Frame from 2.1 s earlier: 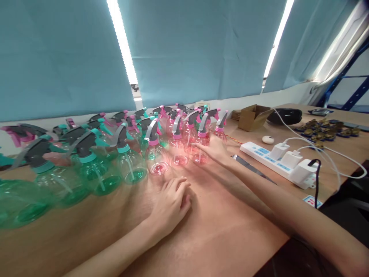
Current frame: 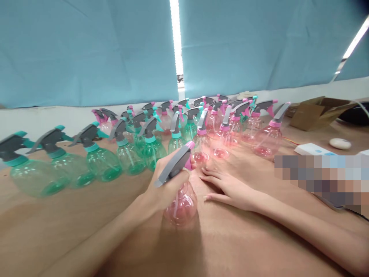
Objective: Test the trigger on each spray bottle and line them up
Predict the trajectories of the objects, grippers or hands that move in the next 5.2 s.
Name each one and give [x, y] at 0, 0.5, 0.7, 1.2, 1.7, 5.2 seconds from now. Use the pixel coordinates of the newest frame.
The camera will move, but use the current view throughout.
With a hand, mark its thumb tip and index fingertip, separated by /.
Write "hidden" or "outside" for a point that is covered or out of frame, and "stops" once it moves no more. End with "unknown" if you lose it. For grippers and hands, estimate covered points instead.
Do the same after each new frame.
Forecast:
right hand: [206, 201]/[200, 177] [206, 200]/[199, 177] [206, 200]/[200, 177] [205, 192]/[199, 178] [193, 180]/[186, 180] [193, 189]/[186, 181]

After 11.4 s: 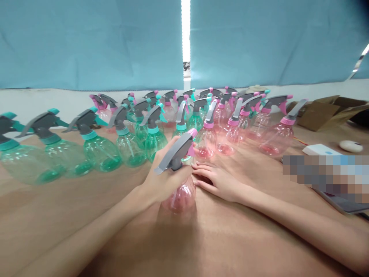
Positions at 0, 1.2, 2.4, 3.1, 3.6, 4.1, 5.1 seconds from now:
pink spray bottle with grey trigger head: [180, 178] [180, 177] [180, 179] [183, 177] [227, 173] [271, 140] [254, 128]
left hand: [186, 167]/[194, 154] [187, 165]/[194, 142] [188, 164]/[191, 154] [193, 157]/[192, 136] [251, 159]/[238, 132] [252, 185]/[255, 167] [248, 185]/[258, 174]
right hand: [196, 184]/[190, 175] [196, 184]/[189, 174] [196, 184]/[189, 174] [193, 211]/[189, 174] [222, 199]/[224, 165] [270, 151]/[271, 132] [258, 134]/[267, 122]

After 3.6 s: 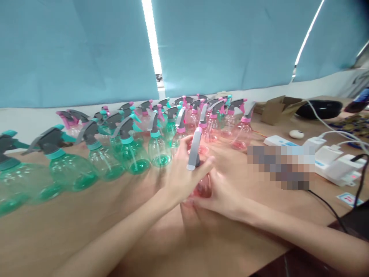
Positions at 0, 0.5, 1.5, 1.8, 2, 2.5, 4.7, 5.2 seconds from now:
pink spray bottle with grey trigger head: [198, 173] [234, 139] [222, 131] stops
pink spray bottle with grey trigger head: [243, 129] [243, 129] [243, 129] [243, 129] [242, 126] [257, 123] hidden [137, 195]
left hand: [210, 159]/[199, 137] [221, 180]/[222, 164] [218, 181]/[225, 170] [218, 181]/[225, 170] [218, 180]/[225, 170] [221, 184]/[228, 173] unknown
right hand: [193, 198]/[194, 167] [232, 149]/[231, 133] [224, 136]/[230, 124] [247, 125]/[252, 126] [241, 122]/[245, 121] [252, 118]/[255, 118] [180, 199]/[175, 176] [179, 197]/[174, 176]

